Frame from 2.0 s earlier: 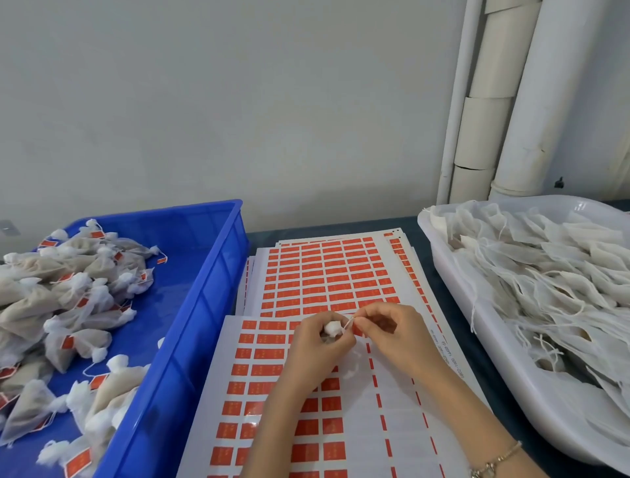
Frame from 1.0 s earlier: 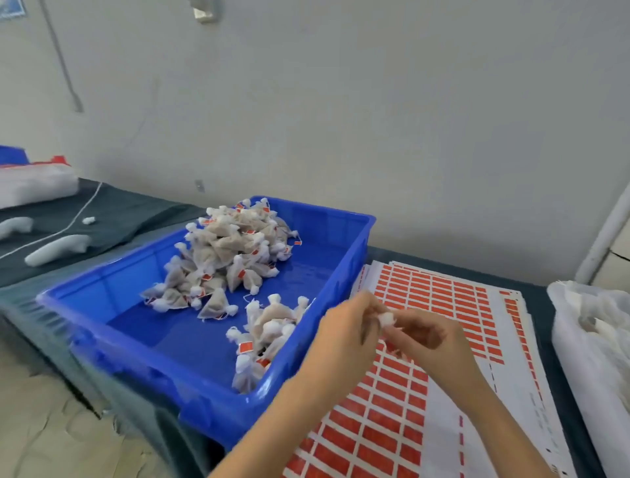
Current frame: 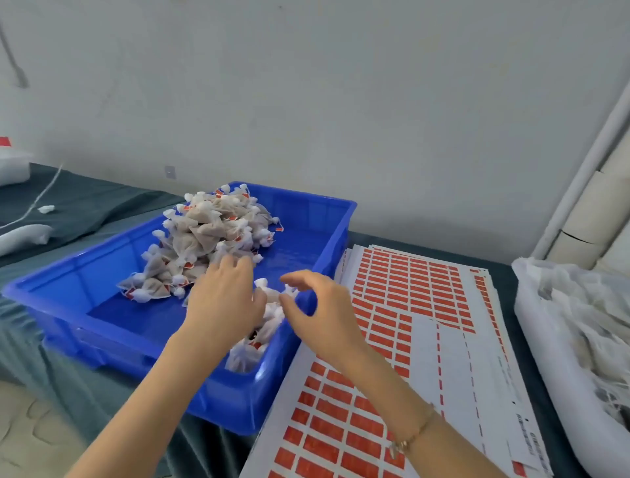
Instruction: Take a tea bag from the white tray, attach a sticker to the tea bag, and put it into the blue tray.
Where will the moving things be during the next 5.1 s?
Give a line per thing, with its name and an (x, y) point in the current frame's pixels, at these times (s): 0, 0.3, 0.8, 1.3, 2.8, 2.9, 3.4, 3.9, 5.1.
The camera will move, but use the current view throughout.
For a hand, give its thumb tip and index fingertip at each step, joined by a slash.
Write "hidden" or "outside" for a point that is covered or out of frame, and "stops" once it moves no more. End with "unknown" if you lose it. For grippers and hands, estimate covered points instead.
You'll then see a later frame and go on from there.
left hand: (257, 282)/(251, 268) (456, 312)/(454, 287) outside outside (417, 314)/(409, 313) (413, 311)/(405, 312) (410, 310)/(404, 303) (424, 318)/(422, 319) (419, 321)/(421, 336)
right hand: (277, 295)/(277, 276) (493, 338)/(486, 318) outside outside (428, 324)/(431, 317) (428, 325)/(430, 320) (426, 324)/(433, 308) (431, 329)/(428, 321) (477, 316)/(467, 312)

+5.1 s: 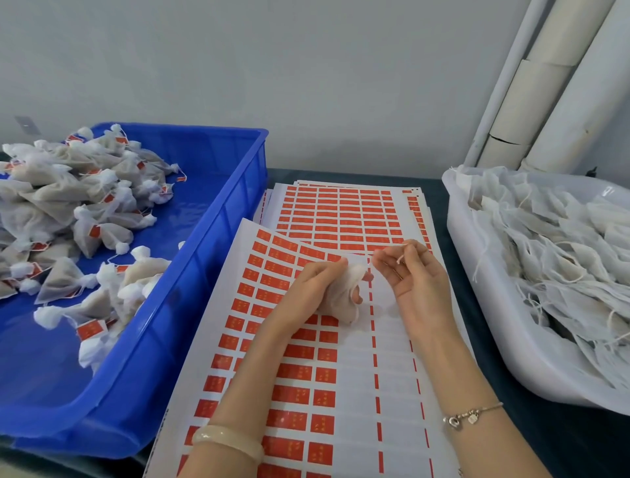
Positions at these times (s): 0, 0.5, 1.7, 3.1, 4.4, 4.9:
white tea bag: (343, 293) (336, 270) (337, 253) (347, 277) (335, 283) (336, 290)
left hand: (343, 261)/(347, 278) (334, 252)/(354, 251) (335, 265)/(339, 250) (345, 258)/(347, 260) (347, 264)/(350, 265) (346, 269)/(353, 268)
right hand: (406, 243)/(394, 240) (405, 249)/(394, 251) (341, 272)/(340, 271) (363, 265)/(366, 257) (344, 277)/(348, 261) (337, 283)/(341, 266)

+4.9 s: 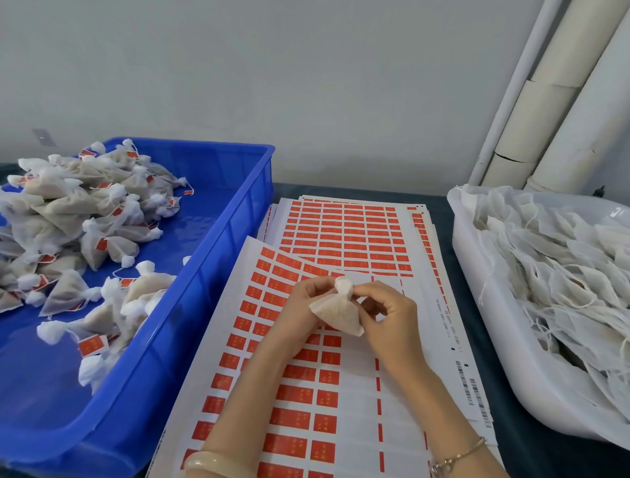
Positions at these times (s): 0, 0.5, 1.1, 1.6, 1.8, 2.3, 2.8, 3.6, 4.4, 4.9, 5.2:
white tea bag: (339, 309) (341, 313) (335, 320) (335, 314) (337, 314) (339, 311) (330, 291) (277, 365) (307, 344) (304, 368) (303, 354)
partly used sheet of red stickers: (328, 364) (328, 364) (328, 364) (328, 364) (328, 364) (328, 364) (328, 364) (334, 362) (341, 288) stops
left hand: (350, 287)/(356, 287) (363, 285)/(365, 281) (354, 288)/(357, 294) (359, 282)/(363, 285) (356, 285)/(361, 293) (351, 278)/(361, 291) (338, 274)/(336, 282) (291, 323)/(296, 337) (335, 327)/(348, 322) (331, 347)/(338, 330) (349, 388)/(345, 363)
right hand: (340, 302)/(344, 285) (342, 296)/(344, 287) (357, 290)/(353, 305) (368, 283)/(375, 297) (373, 283)/(381, 295) (386, 283)/(397, 293) (374, 282)/(362, 282) (354, 472)/(345, 379) (344, 344)/(350, 291) (361, 407)/(349, 340) (360, 396)/(356, 338)

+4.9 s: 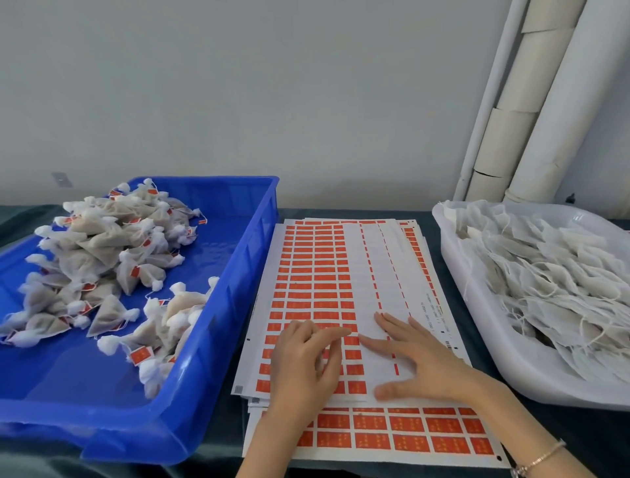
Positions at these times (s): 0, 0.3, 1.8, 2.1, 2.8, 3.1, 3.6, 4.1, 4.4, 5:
white tea bag: (321, 363) (319, 351) (320, 355) (334, 359) (328, 355) (299, 346) (295, 344) (303, 338) (308, 339) (309, 349)
red sticker: (357, 387) (357, 387) (357, 387) (357, 387) (358, 360) (337, 350) (331, 339) (343, 342) (352, 343) (359, 339)
left hand: (343, 344)/(348, 329) (360, 375)/(355, 356) (350, 363)/(345, 356) (364, 370)/(360, 359) (365, 362)/(360, 348) (330, 337)/(331, 337) (331, 333)/(330, 326) (334, 325)/(344, 323) (320, 326)/(326, 305) (337, 337)/(334, 334)
right hand: (371, 392)/(357, 339) (370, 382)/(363, 337) (362, 368)/(365, 392) (369, 354)/(375, 342) (370, 363)/(371, 350) (372, 359)/(373, 351) (343, 354)/(347, 343) (339, 339)/(338, 322) (348, 332)/(351, 319) (354, 328)/(357, 319)

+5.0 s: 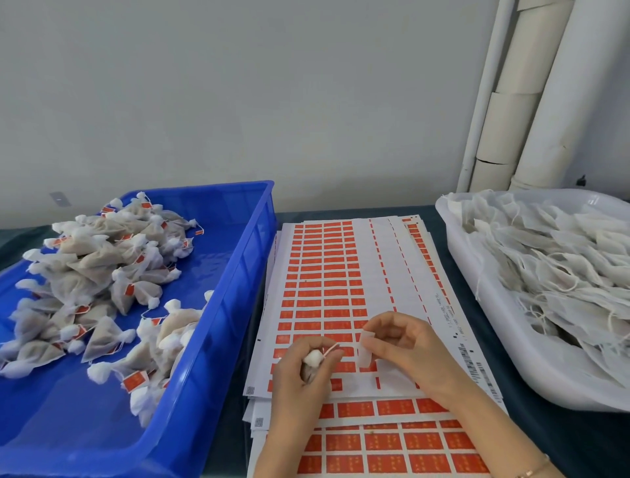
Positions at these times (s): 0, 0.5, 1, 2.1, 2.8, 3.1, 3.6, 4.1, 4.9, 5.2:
white tea bag: (312, 365) (310, 372) (320, 378) (313, 373) (310, 372) (312, 372) (314, 374) (306, 372) (311, 373) (314, 373)
red sticker: (365, 350) (385, 324) (358, 351) (353, 353) (345, 348) (348, 349) (351, 356) (345, 353) (349, 355) (352, 356)
left hand: (342, 350)/(338, 345) (342, 351)/(344, 354) (362, 361)/(361, 359) (344, 352)/(348, 356) (337, 350)/(341, 354) (340, 352)/(342, 354) (344, 351)/(352, 356) (334, 347)/(344, 351) (338, 349)/(349, 354) (347, 356)/(348, 355)
right hand: (359, 338)/(363, 328) (385, 311)/(389, 307) (355, 344)/(356, 337) (349, 344)/(349, 332) (351, 350)/(350, 348) (352, 342)/(350, 323) (354, 348)/(351, 341) (353, 354)/(344, 341) (347, 348)/(342, 340) (349, 350)/(348, 348)

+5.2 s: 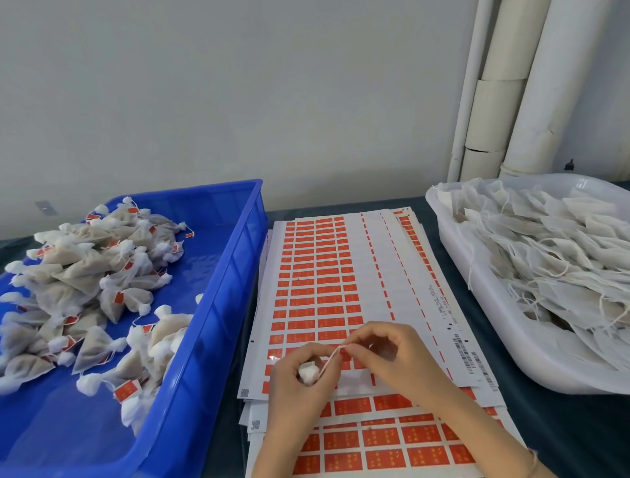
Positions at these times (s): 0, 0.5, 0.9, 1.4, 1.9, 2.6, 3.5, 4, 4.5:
white tea bag: (309, 373) (311, 368) (318, 380) (120, 326) hidden hidden hidden hidden hidden
white tea bag: hidden hidden hidden hidden hidden hidden (506, 260) (354, 354) (350, 349)
red sticker: (345, 354) (347, 349) (328, 328) hidden hidden hidden hidden hidden hidden
left hand: (342, 353)/(343, 352) (338, 350)/(341, 347) (320, 371)/(327, 350) (119, 331)/(126, 308) (169, 319)/(170, 290) (538, 293)/(547, 276) (518, 212)/(515, 220) (354, 306)/(355, 313) (344, 310)/(341, 305)
right hand: (344, 347)/(342, 345) (347, 345)/(344, 344) (325, 323)/(320, 320) (108, 346)/(99, 297) (167, 330)/(165, 321) (566, 317)/(566, 290) (525, 223)/(515, 226) (365, 322)/(358, 325) (365, 314)/(359, 315)

